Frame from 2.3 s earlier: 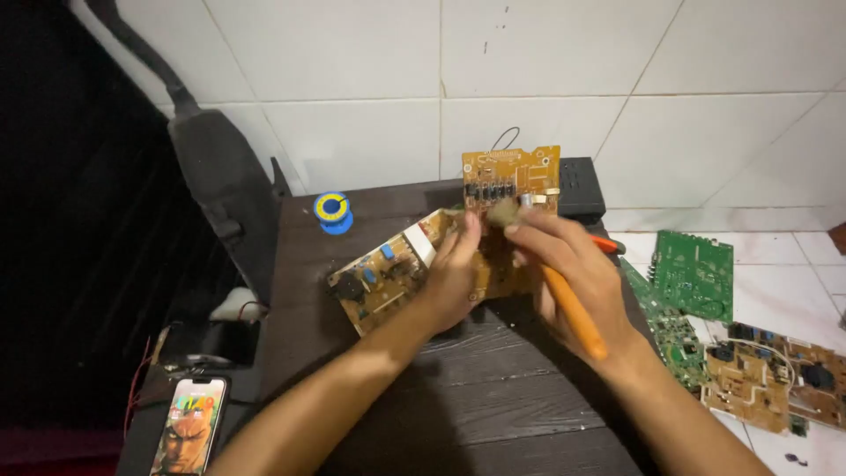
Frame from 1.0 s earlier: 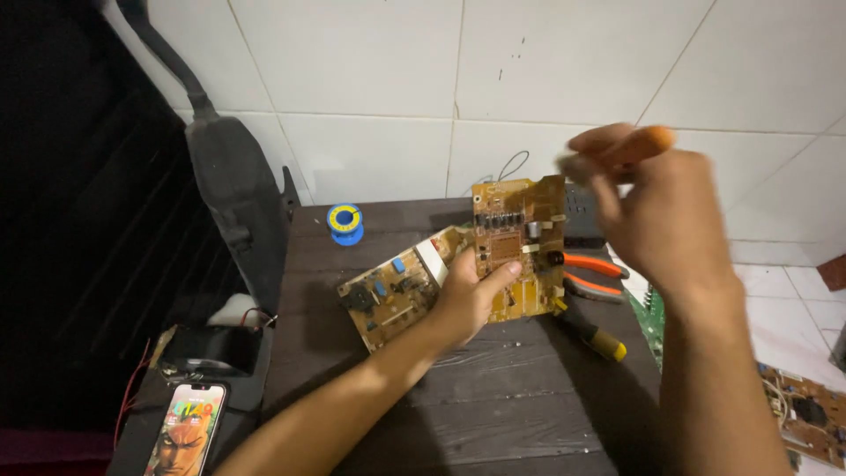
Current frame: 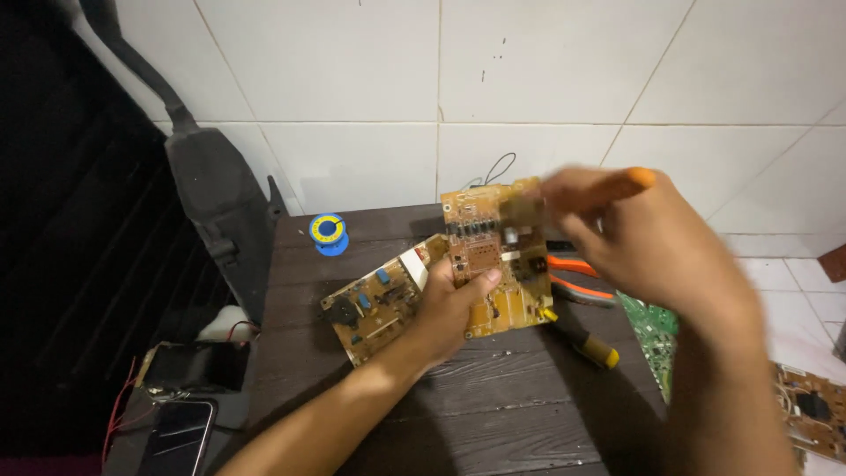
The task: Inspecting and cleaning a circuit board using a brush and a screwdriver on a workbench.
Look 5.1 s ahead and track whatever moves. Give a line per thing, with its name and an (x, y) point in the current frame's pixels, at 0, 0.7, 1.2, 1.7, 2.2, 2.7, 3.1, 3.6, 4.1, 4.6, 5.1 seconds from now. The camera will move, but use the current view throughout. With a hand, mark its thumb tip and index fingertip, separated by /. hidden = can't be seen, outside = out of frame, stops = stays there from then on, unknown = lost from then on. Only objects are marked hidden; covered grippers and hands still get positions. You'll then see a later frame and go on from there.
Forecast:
brown circuit board with green underside: (498, 258) (474, 239) (477, 241) (463, 235) (462, 236) (459, 237) (453, 238) (450, 233) (447, 234) (452, 236) (464, 241)
orange-handled paintbrush: (582, 197) (567, 208) (608, 187) (534, 262) (520, 259) (531, 254) (516, 262) (547, 224) (550, 243) (548, 223) (564, 221)
left hand: (498, 272)/(485, 281) (476, 257)/(475, 246) (478, 260)/(454, 274) (461, 249)/(454, 242) (442, 235)/(456, 232) (435, 235)/(437, 233) (428, 233)/(442, 237) (438, 237)/(409, 232) (445, 238)/(426, 232) (448, 241)/(440, 228) (457, 248)/(450, 252)
right hand: (552, 211)/(534, 215) (535, 234)/(519, 223) (547, 189)/(534, 168) (515, 278)/(496, 276) (491, 269)/(494, 280) (516, 274)/(495, 271) (494, 299)/(492, 303) (513, 218)/(515, 215) (493, 270)/(509, 269) (539, 232)/(530, 219) (497, 233)/(490, 228)

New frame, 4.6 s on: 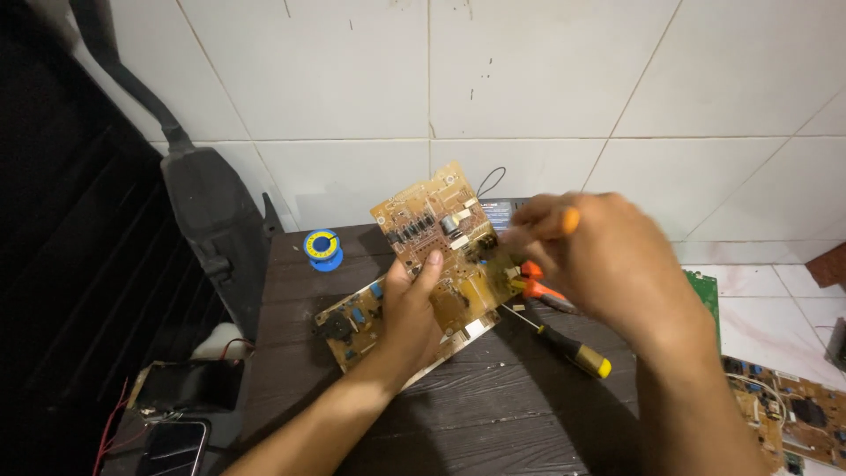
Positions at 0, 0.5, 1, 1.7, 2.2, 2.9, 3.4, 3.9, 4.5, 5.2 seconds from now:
brown circuit board with green underside: (444, 249) (456, 253) (459, 251) (476, 269) (472, 276) (470, 268) (449, 248) (441, 252) (443, 255) (450, 258)
orange-handled paintbrush: (535, 235) (550, 233) (570, 222) (546, 237) (516, 251) (513, 252) (482, 284) (483, 311) (498, 303) (540, 268)
left hand: (440, 254)/(433, 241) (449, 260)/(443, 264) (448, 260)/(446, 256) (468, 274)/(460, 289) (472, 273)/(476, 262) (461, 269)/(468, 259) (418, 246)/(475, 250) (440, 253)/(424, 254) (439, 258)/(407, 245) (443, 260)/(406, 257)
right hand: (528, 244)/(518, 231) (486, 245)/(480, 241) (521, 221)/(521, 199) (517, 224)/(491, 186) (488, 235)/(457, 214) (498, 259)/(459, 238) (498, 301)/(448, 292) (489, 326)/(439, 337) (533, 317)/(459, 334) (551, 283)/(535, 302)

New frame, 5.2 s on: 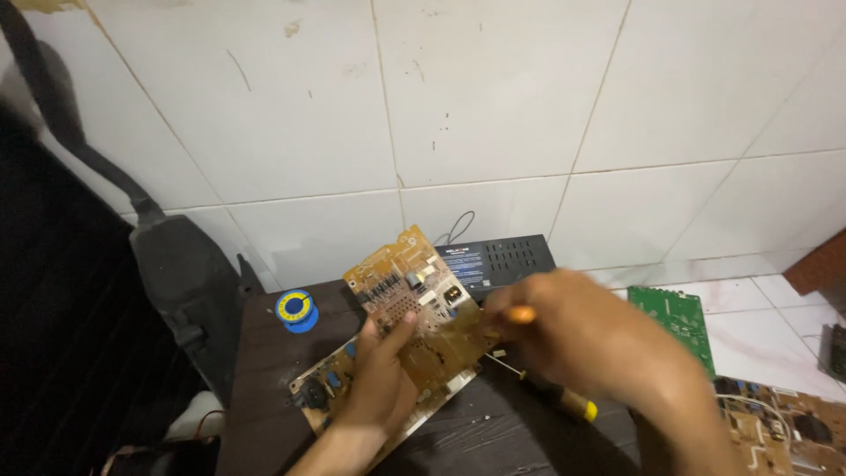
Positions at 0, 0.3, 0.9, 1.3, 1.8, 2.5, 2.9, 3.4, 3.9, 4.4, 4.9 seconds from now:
brown circuit board with green underside: (420, 311) (427, 316) (443, 332) (414, 318) (417, 342) (436, 392) (416, 375) (418, 368) (416, 376) stops
orange-handled paintbrush: (502, 319) (507, 280) (508, 278) (509, 235) (433, 297) (500, 338) (492, 416) (439, 468) outside outside outside
left hand: (411, 315)/(378, 312) (427, 317)/(400, 304) (449, 335)/(433, 316) (403, 307)/(401, 298) (365, 320)/(415, 274) (362, 310)/(457, 312) (345, 304)/(432, 271) (335, 312)/(422, 275) stops
right hand: (514, 333)/(501, 355) (492, 300)/(479, 308) (477, 298)/(459, 304) (489, 252)/(472, 259) (410, 320)/(435, 329) (434, 346)/(419, 316) (453, 386)/(432, 365) outside/(397, 464) (498, 465)/(477, 425) outside/(433, 457) outside/(451, 422)

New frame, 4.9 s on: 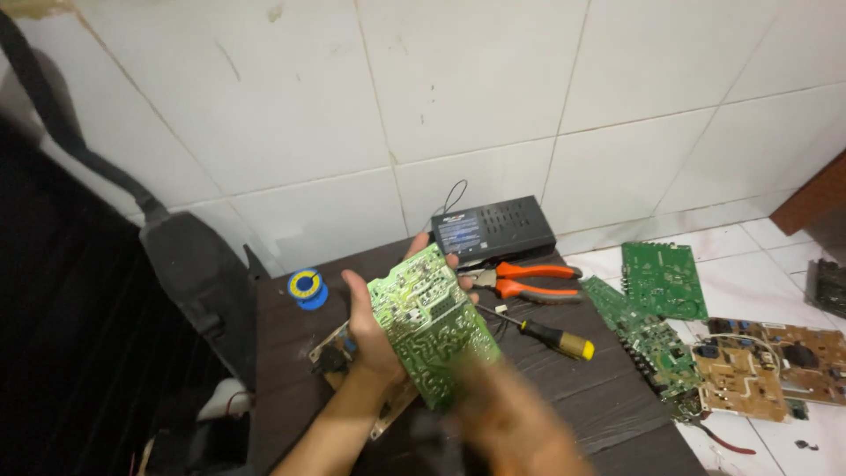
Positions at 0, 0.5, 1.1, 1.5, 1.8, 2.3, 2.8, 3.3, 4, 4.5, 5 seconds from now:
brown circuit board with green underside: (432, 324) (425, 323) (430, 321) (425, 329) (426, 336) (448, 304) (437, 326) (434, 329) (407, 313) (407, 317) (412, 319)
orange-handled paintbrush: (473, 410) (499, 408) (449, 410) (476, 365) (453, 330) (424, 366) (463, 396) (532, 379) (528, 439) stops
left hand: (345, 272)/(426, 234) (339, 277)/(429, 235) (337, 277)/(435, 238) (340, 276)/(438, 242) (346, 276)/(445, 243) (358, 278)/(449, 251) (365, 275)/(451, 251) (355, 274)/(440, 244) (309, 273)/(397, 228) (311, 270)/(404, 233) (321, 268)/(416, 238)
right hand: (460, 416)/(462, 365) (474, 356)/(453, 332) (430, 405)/(397, 372) (490, 317)/(460, 291) (442, 373)/(429, 311) (414, 353)/(381, 310) (490, 444)/(470, 361) (501, 404)/(483, 325) (517, 425)/(522, 420) (533, 314)/(540, 282) (525, 307)/(536, 291)

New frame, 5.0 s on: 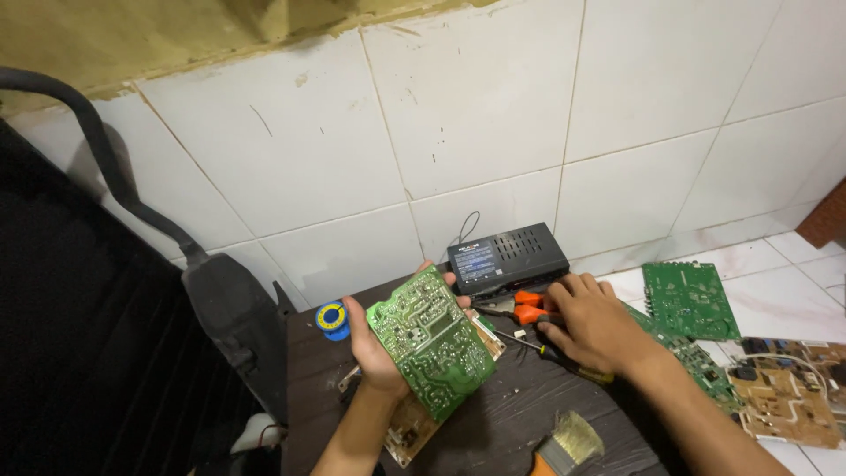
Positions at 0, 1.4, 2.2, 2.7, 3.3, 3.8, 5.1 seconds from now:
brown circuit board with green underside: (431, 341) (423, 334) (419, 330) (419, 322) (419, 316) (413, 309) (401, 312)
black and yellow screwdriver: (558, 357) (551, 341) (506, 320) (511, 305) (509, 302) (497, 306) (441, 304)
orange-handled pliers: (534, 308) (555, 311) stops
left hand: (347, 297)/(431, 266) (333, 295)/(419, 259) (331, 296)/(416, 258) (332, 305)/(411, 254) (342, 320)/(411, 252) (366, 368)/(410, 259) (377, 350)/(396, 254)
right hand: (540, 327)/(551, 311) (542, 362)/(554, 339) (506, 383)/(474, 352) (507, 381)/(476, 353) (509, 387)/(476, 354) (499, 384)/(475, 354) (567, 337)/(577, 298)

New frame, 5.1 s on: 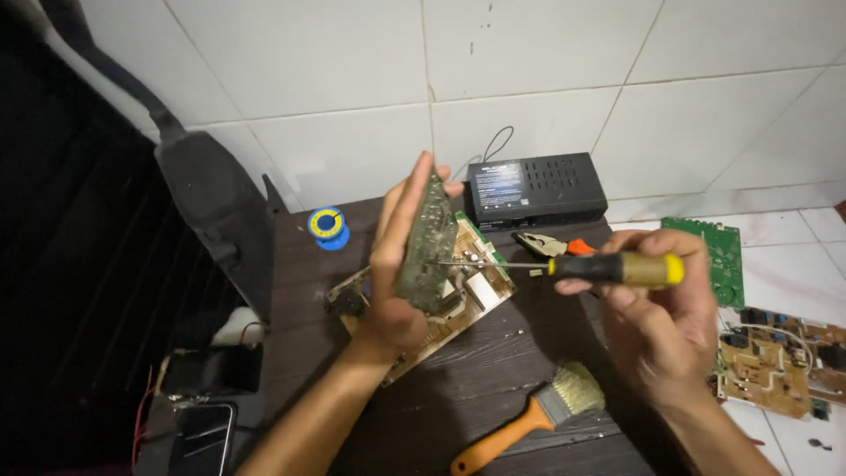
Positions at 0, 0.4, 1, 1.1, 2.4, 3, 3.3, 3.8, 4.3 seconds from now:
black and yellow screwdriver: (571, 267) (561, 274) (553, 277) (553, 279) (557, 276) (557, 274) (555, 271) (556, 277) (555, 284)
left hand: (394, 293)/(427, 163) (374, 301)/(417, 161) (364, 292)/(405, 160) (367, 296)/(408, 162) (361, 294)/(419, 161) (361, 292)/(414, 161) (362, 291)/(413, 160) (360, 285)/(417, 159) (355, 275)/(411, 156)
right hand: (618, 301)/(645, 257) (599, 285)/(600, 275) (614, 296)/(620, 290) (625, 305)/(617, 317) (612, 300)/(622, 266) (616, 295)/(626, 267) (605, 295)/(614, 269) (597, 303)/(616, 272) (596, 306)/(611, 278)

